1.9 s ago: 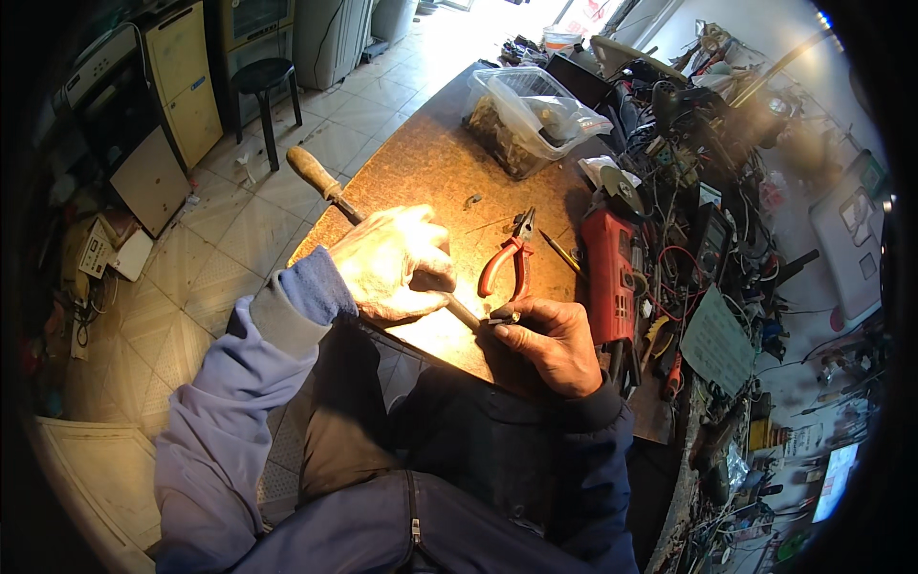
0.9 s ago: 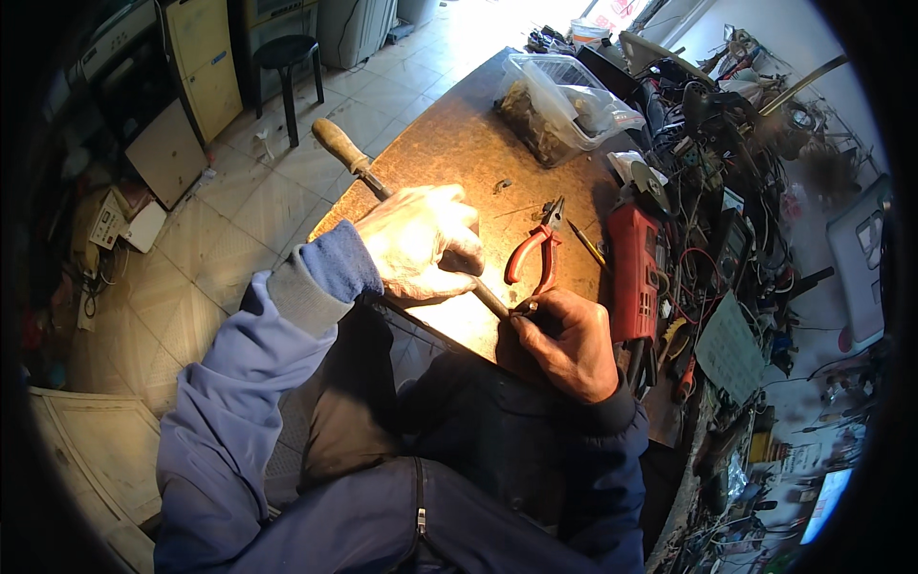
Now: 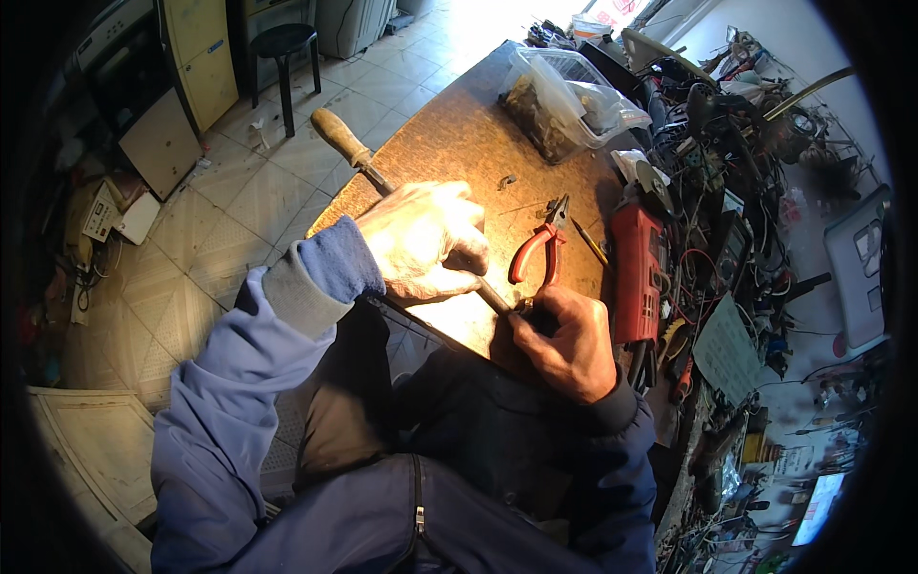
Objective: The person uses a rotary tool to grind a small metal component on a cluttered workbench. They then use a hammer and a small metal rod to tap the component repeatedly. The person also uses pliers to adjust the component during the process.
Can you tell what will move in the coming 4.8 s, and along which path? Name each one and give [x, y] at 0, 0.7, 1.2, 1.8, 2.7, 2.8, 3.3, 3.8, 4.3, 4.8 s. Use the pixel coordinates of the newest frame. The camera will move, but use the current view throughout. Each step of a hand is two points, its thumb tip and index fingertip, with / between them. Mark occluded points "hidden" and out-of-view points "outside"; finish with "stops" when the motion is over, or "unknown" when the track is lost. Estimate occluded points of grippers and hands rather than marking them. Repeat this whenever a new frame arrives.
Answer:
small dark metal component: [522, 307] [529, 315] [530, 319] [531, 319] [517, 304] [531, 318] [529, 316] [531, 318] stops
right hand: [517, 323]/[537, 324] [524, 331]/[540, 328] [525, 333]/[541, 328] [525, 337]/[542, 332] [514, 320]/[528, 316] [525, 335]/[539, 330] [523, 331]/[543, 332] [525, 334]/[542, 330] [528, 337]/[544, 335] [531, 340]/[545, 337]

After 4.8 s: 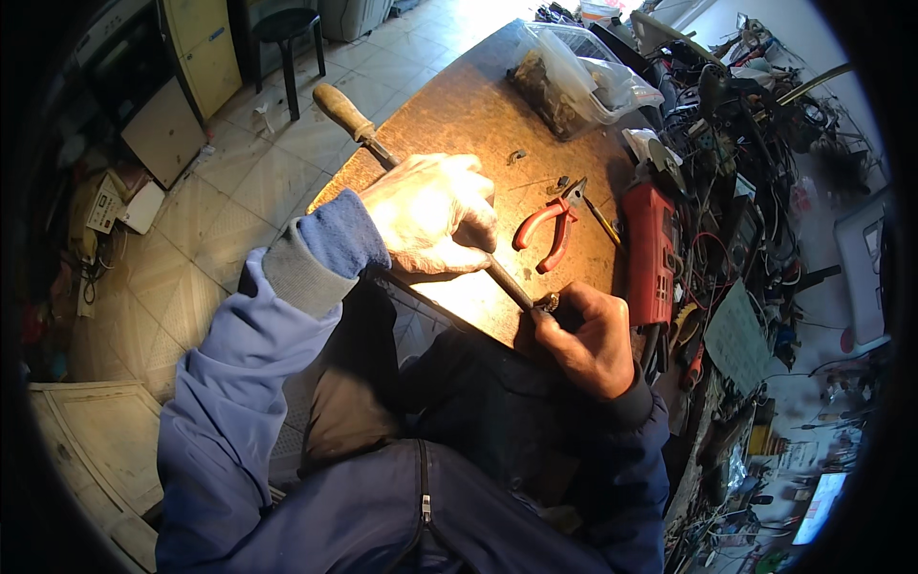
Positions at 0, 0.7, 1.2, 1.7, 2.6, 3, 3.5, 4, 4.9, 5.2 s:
small dark metal component: [545, 303] [520, 274] [521, 275] [524, 277] [529, 263] [565, 257] [553, 246] [547, 250] stops
left hand: [475, 260]/[479, 243] [475, 261]/[477, 243] [473, 259]/[477, 242] [475, 256]/[479, 242] [473, 257]/[475, 241] [505, 255]/[509, 224] [544, 249]/[558, 231] [537, 259]/[548, 243] stops
right hand: [540, 319]/[555, 317] [514, 290]/[537, 295] [517, 291]/[537, 295] [520, 293]/[540, 296] [522, 274]/[529, 285] [584, 244]/[564, 257] [561, 250]/[540, 246] [551, 247]/[538, 231] [540, 254]/[534, 233] [551, 251]/[537, 228]

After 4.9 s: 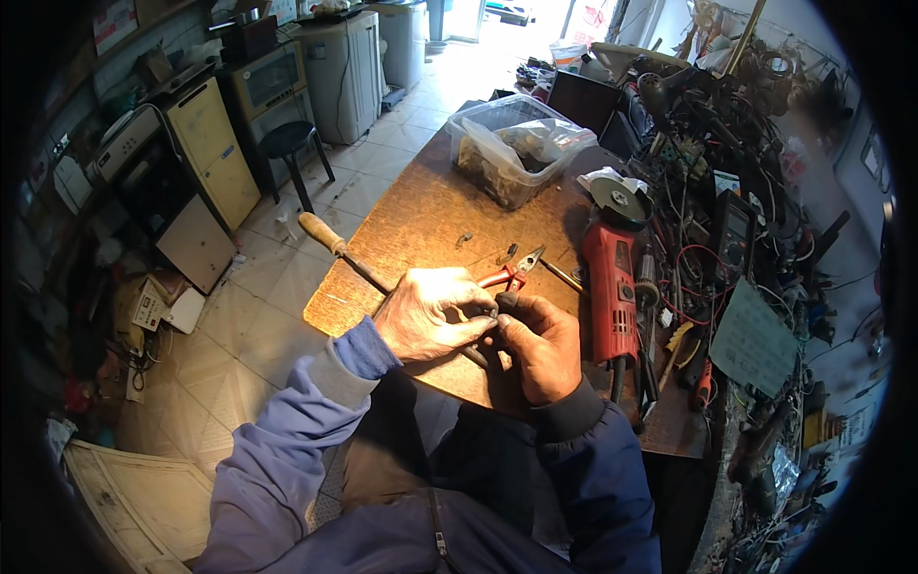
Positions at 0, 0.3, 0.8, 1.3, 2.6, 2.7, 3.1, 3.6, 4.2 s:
small dark metal component: [498, 314] [498, 311] [507, 308] [497, 327] [483, 335] [496, 347] [472, 327] [478, 331] [471, 326]
left hand: [488, 320]/[490, 306] [490, 320]/[493, 305] [490, 322]/[494, 306] [443, 296]/[439, 279] [438, 326]/[430, 307] stops
right hand: [499, 318]/[494, 300] [504, 314]/[496, 296] [513, 314]/[511, 293] [487, 334]/[488, 331] [479, 348]/[498, 345] [490, 359]/[510, 356] [466, 343]/[486, 336] [473, 349]/[494, 341] [465, 342]/[488, 338]

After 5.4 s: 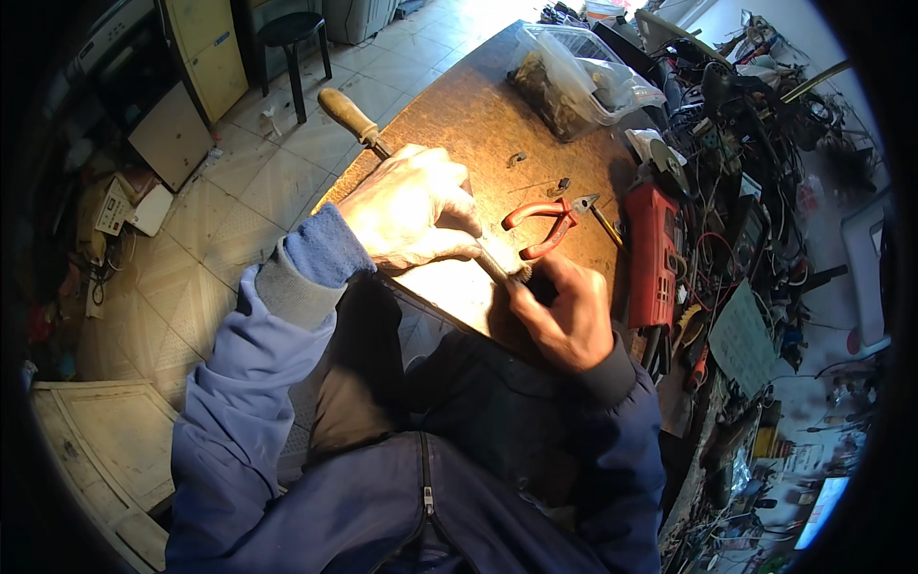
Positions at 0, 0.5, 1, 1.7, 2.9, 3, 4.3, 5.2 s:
small dark metal component: [519, 274] [516, 269] [519, 272] [540, 301] [518, 272] [524, 280] [514, 263] [581, 257]
right hand: [514, 295]/[533, 288] [510, 289]/[532, 285] [515, 292]/[531, 284] [532, 315]/[550, 309] [513, 288]/[531, 282] [519, 295]/[537, 290] [506, 280]/[532, 283] [588, 257]/[580, 262]

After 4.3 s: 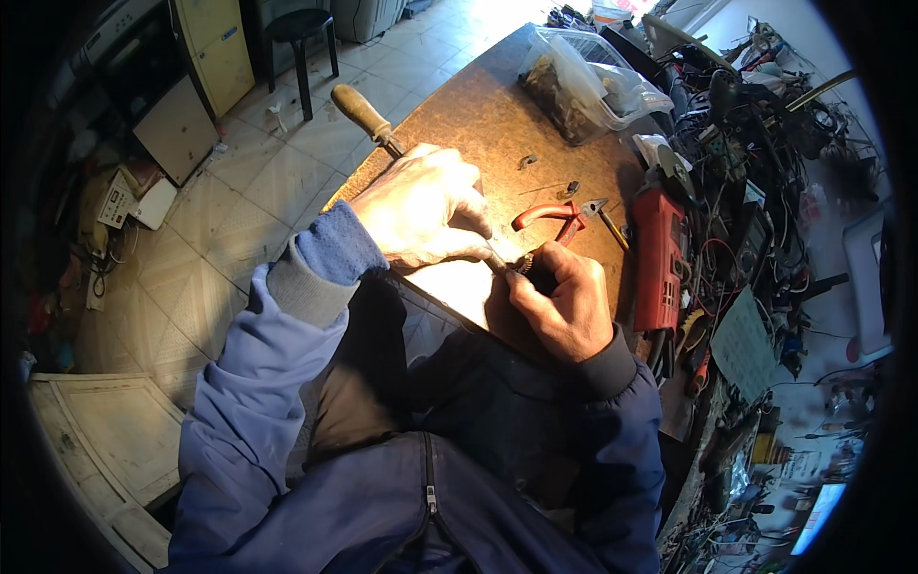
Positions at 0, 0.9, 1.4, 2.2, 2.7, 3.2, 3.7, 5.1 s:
small dark metal component: [521, 264] [587, 259] [595, 255] [601, 260] [598, 259] [563, 258] [540, 294] [541, 299]
right hand: [513, 280]/[538, 284] [594, 260]/[586, 264] [610, 268]/[594, 252] [610, 273]/[602, 259] [608, 268]/[603, 254] [565, 275]/[561, 256] [543, 297]/[547, 281] [541, 311]/[538, 291]

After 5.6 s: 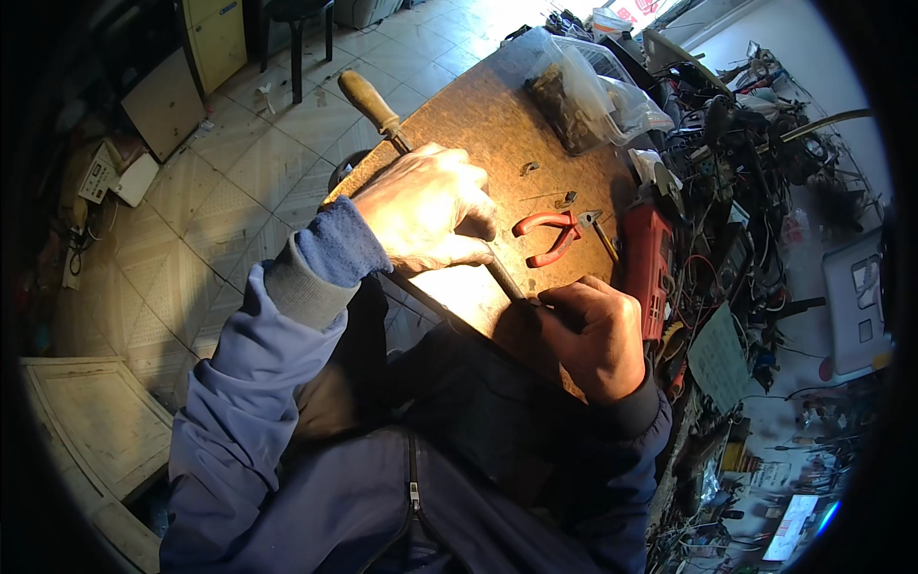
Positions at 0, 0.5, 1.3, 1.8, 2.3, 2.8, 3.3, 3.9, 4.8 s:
small dark metal component: [542, 303] [539, 304] [536, 309] [539, 311] [540, 314] [545, 321] [543, 317] [521, 283] [530, 298]
right hand: [545, 314]/[547, 297] [530, 311]/[538, 303] [528, 310]/[537, 305] [528, 312]/[538, 305] [530, 318]/[541, 311] [531, 323]/[540, 315] [532, 321]/[540, 314] [512, 295]/[523, 291] [522, 307]/[533, 303]

